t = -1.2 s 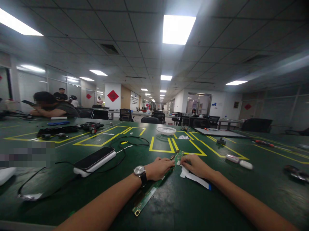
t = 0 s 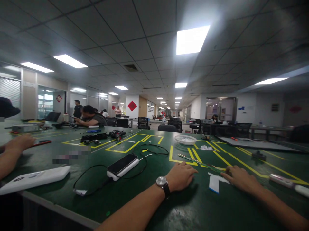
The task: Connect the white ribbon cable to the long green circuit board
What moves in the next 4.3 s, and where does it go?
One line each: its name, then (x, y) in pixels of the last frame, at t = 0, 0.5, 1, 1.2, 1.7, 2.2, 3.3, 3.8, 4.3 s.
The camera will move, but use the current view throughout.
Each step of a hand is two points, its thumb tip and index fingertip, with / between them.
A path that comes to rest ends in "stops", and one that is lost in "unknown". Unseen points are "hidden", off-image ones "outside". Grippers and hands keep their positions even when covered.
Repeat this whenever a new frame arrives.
long green circuit board: (208, 166) (208, 166) (206, 165) (204, 166) (190, 188) (191, 187) (193, 192) stops
white ribbon cable: (214, 181) (214, 181) (214, 181) (214, 181) (214, 181) (236, 200) (225, 198) (229, 197) (226, 195)
left hand: (194, 177)/(198, 174) (194, 180)/(197, 175) (194, 180)/(197, 175) (194, 178)/(197, 174) (195, 182)/(200, 180) (194, 182)/(201, 183) (198, 187)/(202, 187) stops
right hand: (222, 172)/(225, 174) (221, 175)/(224, 172) (220, 170)/(220, 170) (215, 172)/(214, 170) (211, 172)/(208, 170) (213, 181)/(210, 180) (210, 180)/(209, 177) (209, 179)/(210, 181) (213, 179)/(210, 178)

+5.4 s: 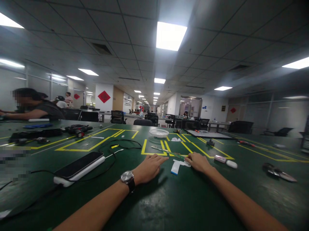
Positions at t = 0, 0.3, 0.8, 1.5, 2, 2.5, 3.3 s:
long green circuit board: (172, 154) (173, 154) (173, 154) (162, 167) (156, 178) stops
white ribbon cable: (176, 166) (179, 171) (179, 171) (179, 171) (179, 171) (185, 184) (184, 184)
left hand: (159, 168)/(170, 159) (161, 172)/(171, 163) (164, 172)/(170, 163) (164, 168)/(167, 164) (161, 171)/(168, 172) stops
right hand: (186, 158)/(188, 160) (184, 159)/(188, 159) (181, 163)/(185, 159) (172, 163)/(168, 165) (180, 166)/(183, 166) (176, 168)/(176, 167) (174, 167)/(174, 167)

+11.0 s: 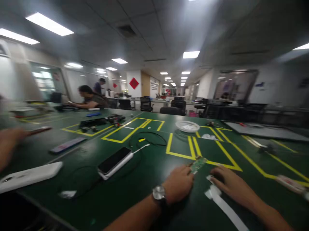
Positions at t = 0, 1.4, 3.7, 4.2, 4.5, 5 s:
long green circuit board: (181, 183) (186, 195) (184, 156) (184, 156) (180, 163) (192, 194)
white ribbon cable: (225, 207) (223, 214) hidden hidden hidden (223, 200)
left hand: (194, 185)/(194, 182) (192, 183)/(203, 181) unknown
right hand: (213, 179)/(213, 177) (206, 183)/(205, 182) unknown

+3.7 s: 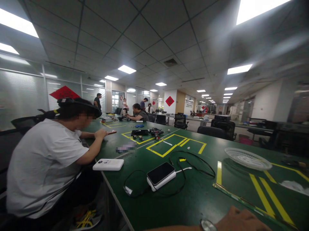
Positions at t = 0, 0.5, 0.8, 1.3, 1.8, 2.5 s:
long green circuit board: (246, 205) (246, 205) (240, 211) outside outside outside

